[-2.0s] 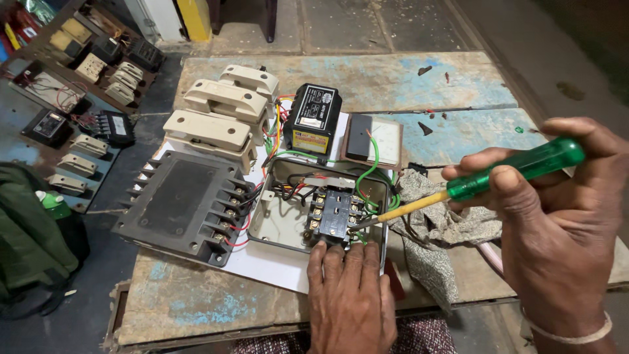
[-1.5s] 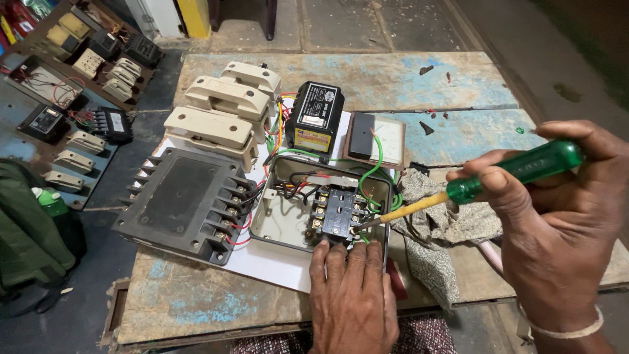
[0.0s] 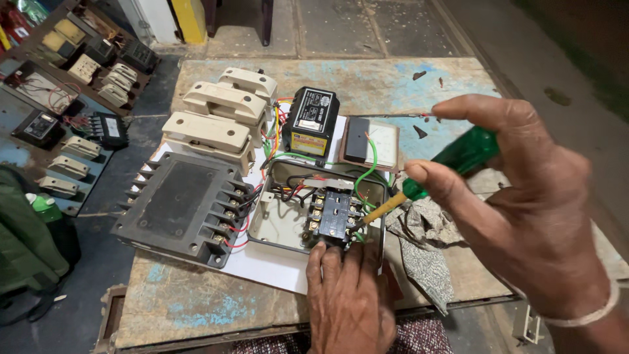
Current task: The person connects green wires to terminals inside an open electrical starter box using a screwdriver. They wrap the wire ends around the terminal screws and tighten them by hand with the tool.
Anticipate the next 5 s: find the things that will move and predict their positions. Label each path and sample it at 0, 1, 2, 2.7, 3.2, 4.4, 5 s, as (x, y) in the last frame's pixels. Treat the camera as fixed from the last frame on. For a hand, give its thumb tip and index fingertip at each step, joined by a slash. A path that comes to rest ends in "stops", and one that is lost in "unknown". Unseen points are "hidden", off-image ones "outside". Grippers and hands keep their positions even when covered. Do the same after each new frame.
green-handled screwdriver with yellow shaft: (418, 187) (394, 189) (384, 179) (406, 182) (384, 172) (385, 170) (425, 196)
left hand: (379, 298)/(365, 238) (384, 283)/(369, 241) (368, 219)/(369, 212) (366, 229)/(370, 223) (370, 229)/(369, 216) (355, 236)/(334, 206) (352, 249)/(335, 209)
right hand: (421, 172)/(439, 112) (392, 186)/(404, 124) (376, 169)/(375, 134) (506, 96)/(420, 168) (432, 87)/(397, 157) (434, 100)/(427, 166) (541, 99)/(479, 176)

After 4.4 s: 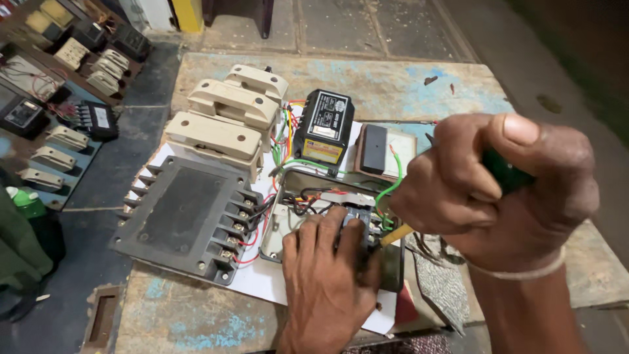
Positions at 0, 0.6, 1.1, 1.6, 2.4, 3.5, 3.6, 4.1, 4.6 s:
green-handled screwdriver with yellow shaft: (447, 205) (484, 235) (462, 233) (446, 220) (452, 222) (446, 208) (446, 205) (465, 198) (474, 261)
left hand: (378, 255)/(357, 222) (374, 268)/(359, 225) (378, 264)/(356, 222) (378, 263)/(356, 222) (380, 270)/(359, 224) (375, 268)/(359, 222) (374, 270)/(358, 226) (374, 269)/(365, 221) (375, 260)/(347, 193)
right hand: (522, 134)/(496, 203) outside/(553, 217) (570, 142)/(508, 218) (542, 113)/(503, 194) (538, 117)/(498, 180) (492, 145)/(495, 199) (493, 125)/(496, 194) (511, 115)/(492, 164) (400, 257)/(407, 247)

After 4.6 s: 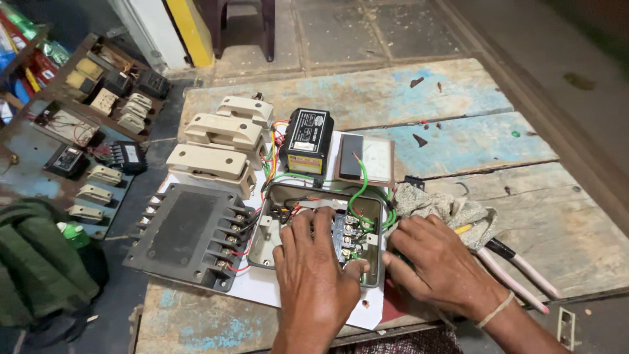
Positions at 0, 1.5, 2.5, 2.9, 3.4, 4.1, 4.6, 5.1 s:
green wire with stripped end: (362, 190) (399, 213) (410, 223) (396, 231) (376, 248) (376, 264) (391, 263) (384, 255)
left hand: (362, 267)/(327, 204) (367, 273)/(334, 210) (365, 269)/(337, 209) (366, 271)/(335, 212) (362, 273)/(335, 213) (373, 293)/(368, 282) (368, 270)/(374, 262) (365, 253)/(364, 247)
right hand: (389, 261)/(396, 250) (386, 224)/(385, 226) (428, 216)/(425, 226) (406, 223)/(400, 229) (382, 264)/(380, 264) (381, 291)/(379, 280) (385, 273)/(388, 265) (384, 269)/(385, 262)

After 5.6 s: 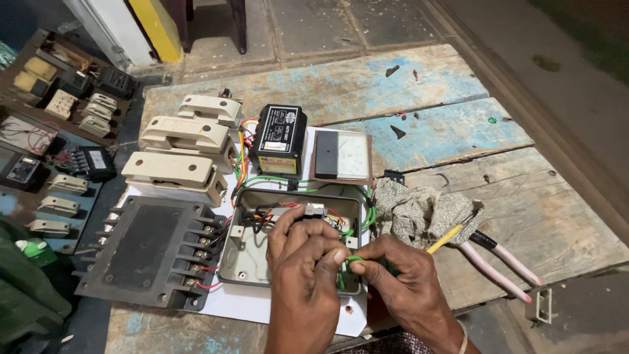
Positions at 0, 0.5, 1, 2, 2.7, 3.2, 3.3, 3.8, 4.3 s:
green-handled screwdriver with yellow shaft: (426, 253) (427, 260) (477, 197) (401, 184) (443, 218) (394, 213) (391, 211) (357, 215) (337, 208)
green wire with stripped end: (350, 256) (331, 236) stops
left hand: (340, 248)/(341, 257) (297, 274)/(301, 254) (307, 280)/(303, 255) (337, 268)/(298, 231) (336, 270)/(299, 230) (334, 270)/(297, 232) stops
right hand: (356, 267)/(356, 265) (421, 290)/(402, 262) (471, 196)/(524, 121) (397, 174)/(470, 111) (453, 216)/(511, 200) (389, 207)/(471, 168) (387, 199)/(461, 156) (411, 168)/(406, 169) (371, 109)/(376, 184)

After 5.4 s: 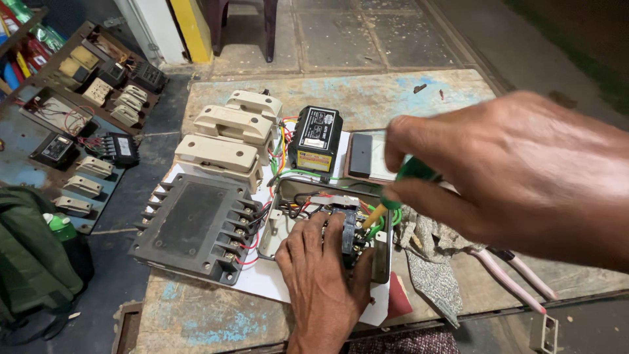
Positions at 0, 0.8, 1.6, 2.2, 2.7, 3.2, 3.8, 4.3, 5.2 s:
green-handled screwdriver with yellow shaft: (397, 193) (397, 200) (405, 204) (536, 167) (443, 234) (443, 227) stops
green wire with stripped end: (376, 222) (376, 222) (376, 222) (376, 222) (376, 222) (380, 219) (390, 228) (388, 234) (392, 236)
left hand: (369, 252)/(338, 212) (369, 251)/(337, 214) (371, 252)/(337, 214) (368, 252)/(336, 215) (356, 255)/(337, 214) (357, 228)/(363, 203) (372, 241)/(374, 228) (363, 224)/(367, 220) (367, 245)/(371, 240)
right hand: (401, 198)/(405, 170) (380, 230)/(382, 171) (422, 212)/(422, 172) (547, 171)/(547, 157) (443, 242)/(455, 239) (381, 234)/(374, 223) (386, 243)/(388, 233) (382, 248)/(383, 241) (381, 249)/(378, 247)

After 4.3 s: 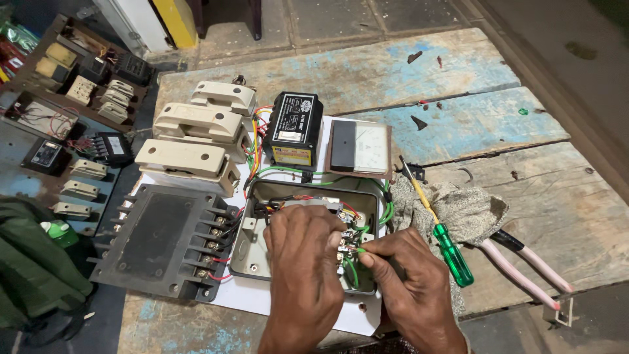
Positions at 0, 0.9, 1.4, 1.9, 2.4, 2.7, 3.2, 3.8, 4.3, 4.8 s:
left hand: (337, 235)/(342, 230) (344, 257)/(348, 252) (350, 257)/(350, 252) (322, 243)/(323, 237) (319, 244)/(321, 223) stops
right hand: (365, 257)/(366, 249) (364, 257)/(361, 255) (366, 259)/(366, 255) (369, 256)/(368, 242) (363, 257)/(365, 242) (366, 256)/(365, 236) (368, 263)/(366, 247) stops

